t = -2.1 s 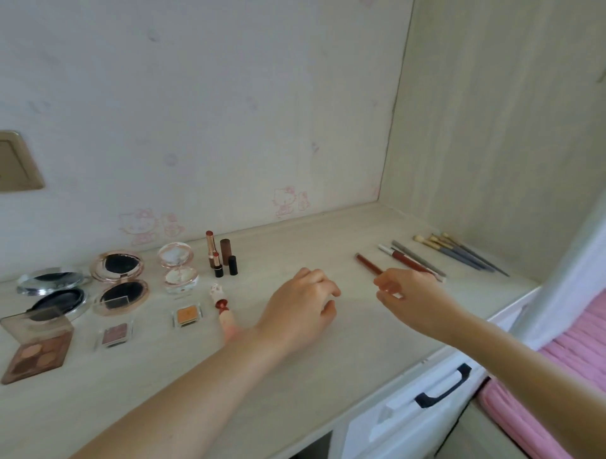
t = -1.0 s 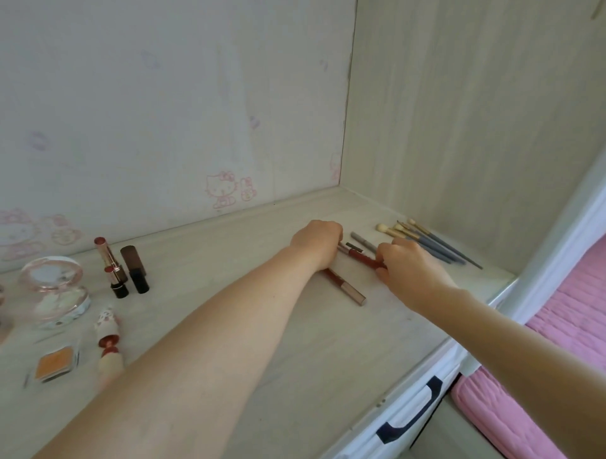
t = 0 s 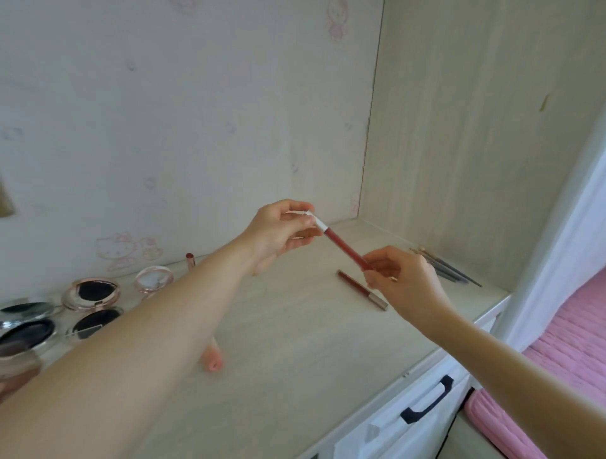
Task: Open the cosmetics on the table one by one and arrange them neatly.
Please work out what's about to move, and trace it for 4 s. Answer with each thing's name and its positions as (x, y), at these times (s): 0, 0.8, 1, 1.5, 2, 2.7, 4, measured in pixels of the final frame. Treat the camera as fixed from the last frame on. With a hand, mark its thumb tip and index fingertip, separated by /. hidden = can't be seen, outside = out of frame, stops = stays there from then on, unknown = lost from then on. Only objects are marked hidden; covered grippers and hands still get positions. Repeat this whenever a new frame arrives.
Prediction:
red lip gloss with silver cap: (345, 247) (128, 322) (60, 355) (45, 408) (58, 407) (55, 412) (61, 408)
left hand: (312, 221)/(314, 212) (140, 318)/(149, 308) (86, 347)/(92, 331) (63, 410)/(76, 380) (60, 423)/(59, 397) stops
right hand: (366, 274)/(362, 263) (151, 374)/(140, 374) (112, 404)/(109, 392) (98, 371)/(94, 376) (120, 367)/(112, 371) (125, 356)/(131, 382) (127, 362)/(130, 360)

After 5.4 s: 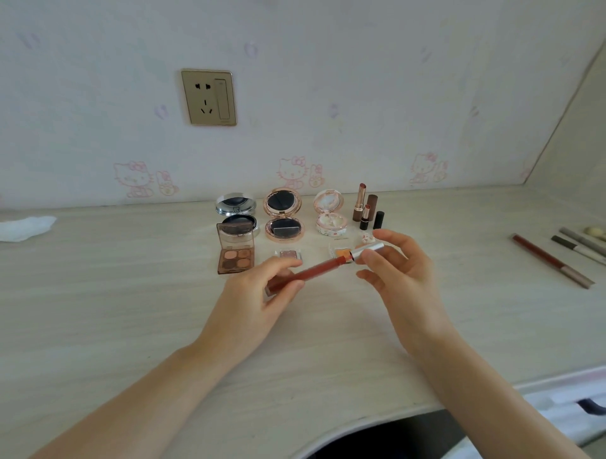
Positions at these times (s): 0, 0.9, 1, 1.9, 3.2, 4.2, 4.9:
red lip gloss with silver cap: (322, 268) outside (593, 249) (459, 233) (415, 280) stops
brown lip gloss with rose-gold cap: (552, 260) (552, 260) (552, 260) (552, 260) (552, 260) (555, 256) (471, 232)
left hand: (301, 285)/(303, 264) (456, 327)/(454, 286) (459, 322)/(457, 287) (441, 292)/(431, 289) (498, 264)/(501, 256) (523, 243)/(522, 245) (453, 241)/(454, 232)
right hand: (365, 251)/(370, 232) (443, 220)/(438, 213) (439, 220)/(433, 213) (378, 232)/(377, 231) (545, 277)/(531, 262) (572, 263)/(568, 261) (515, 227)/(501, 231)

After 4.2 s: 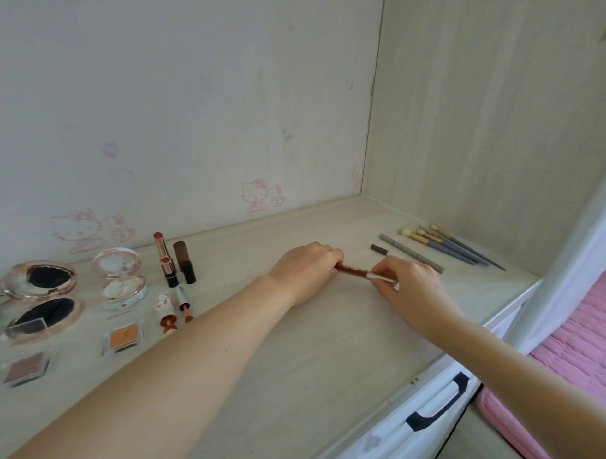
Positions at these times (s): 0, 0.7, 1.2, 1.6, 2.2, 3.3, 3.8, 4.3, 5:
brown lip gloss with rose-gold cap: (360, 273) (205, 296) outside outside outside outside outside outside outside
left hand: (334, 264)/(336, 265) (205, 305)/(203, 293) outside outside outside outside outside outside outside
right hand: (373, 277)/(372, 274) (269, 272)/(262, 277) (59, 345)/(56, 354) outside/(6, 378) outside/(23, 356) (16, 396)/(36, 354) (4, 381)/(47, 341) (21, 389)/(38, 356) outside/(31, 370)

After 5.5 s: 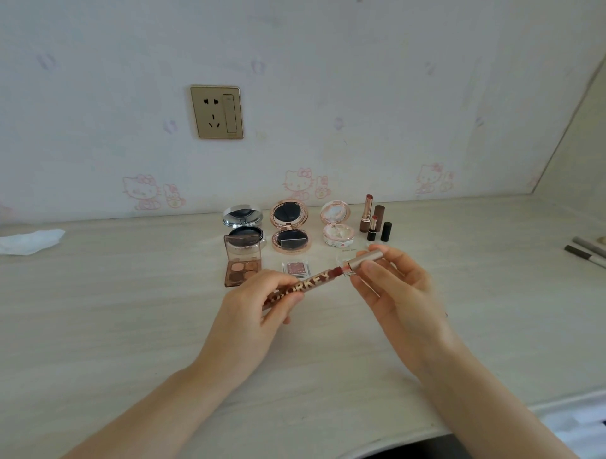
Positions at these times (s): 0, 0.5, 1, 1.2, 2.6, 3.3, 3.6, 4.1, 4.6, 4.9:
brown lip gloss with rose-gold cap: (320, 278) (337, 287) (362, 289) (389, 292) (423, 271) (413, 272) (420, 270) (427, 261) stops
left hand: (300, 296)/(302, 287) (328, 327)/(338, 291) (366, 360)/(370, 312) (406, 363)/(401, 323) (471, 318)/(469, 311) (460, 314)/(460, 306) (461, 315)/(462, 302) (488, 304)/(476, 281) (578, 275)/(575, 274) (601, 245)/(595, 249)
right hand: (363, 265)/(367, 246) (369, 251)/(366, 243) (370, 237)/(369, 230) (390, 237)/(387, 231) (409, 247)/(408, 243) (394, 246)/(393, 241) (412, 237)/(407, 231) (511, 283)/(495, 263) outside outside

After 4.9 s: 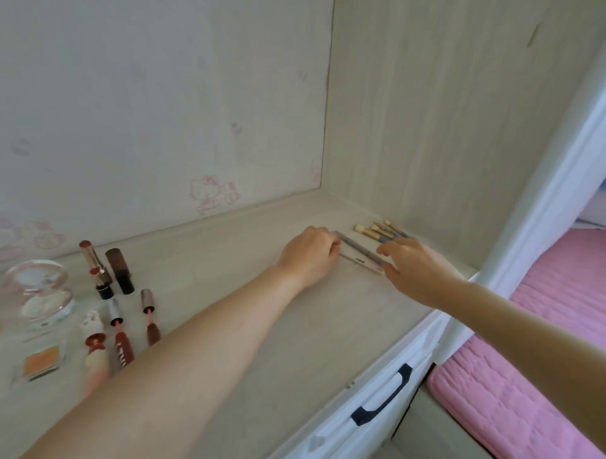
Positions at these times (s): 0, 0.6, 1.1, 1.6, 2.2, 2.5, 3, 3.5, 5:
grey eyebrow pencil: (362, 249) (363, 248) (336, 215) (223, 233) (55, 310) outside outside outside outside
left hand: (336, 243)/(338, 245) (333, 231)/(339, 230) (307, 198)/(302, 190) (211, 219)/(218, 214) (36, 310)/(48, 306) outside outside outside outside
right hand: (385, 259)/(379, 253) (382, 255)/(384, 262) (359, 229)/(359, 231) (246, 269)/(245, 269) (80, 391)/(72, 382) (16, 410)/(23, 391) outside outside (36, 401)/(37, 382)

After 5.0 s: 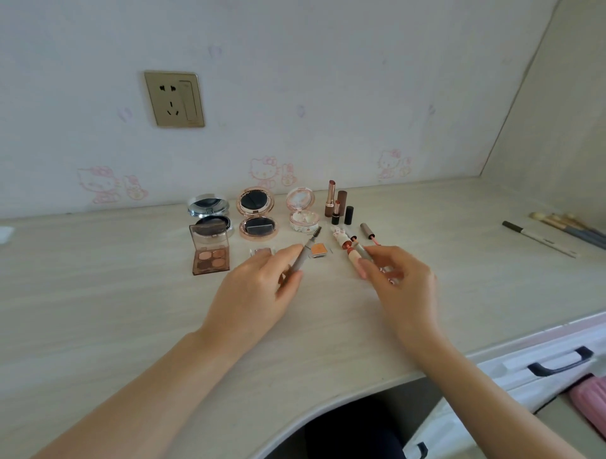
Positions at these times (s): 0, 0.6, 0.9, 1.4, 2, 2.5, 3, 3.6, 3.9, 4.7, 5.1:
grey eyebrow pencil: (300, 259) (356, 260) (409, 255) (419, 257) (421, 264) (408, 261) (410, 261) (409, 241) stops
small grey pencil cap: (364, 253) (398, 250) (427, 241) (425, 250) (425, 255) (388, 243) (386, 244) (383, 246) (383, 246) (383, 246) hidden
white eyeliner pen with dark cap: (539, 239) (539, 239) (539, 239) (539, 239) (539, 239) (539, 239) (539, 239) (539, 239) (539, 239) (537, 235) (532, 219)
left hand: (298, 274)/(301, 248) (369, 276)/(370, 245) (426, 276)/(415, 237) (432, 257)/(407, 251) (446, 281)/(417, 257) (422, 267)/(405, 249) (419, 256)/(401, 250) (472, 241)/(471, 233) (503, 234)/(504, 231) (499, 223)/(506, 215) (491, 206)/(492, 202)
right hand: (359, 258)/(359, 248) (399, 254)/(397, 237) (431, 248)/(427, 232) (430, 247)/(427, 248) (437, 253)/(422, 242) (404, 244)/(393, 240) (416, 243)/(404, 234) (527, 245)/(514, 234) (571, 244)/(560, 234) (583, 239)/(568, 240) (571, 227)/(559, 231)

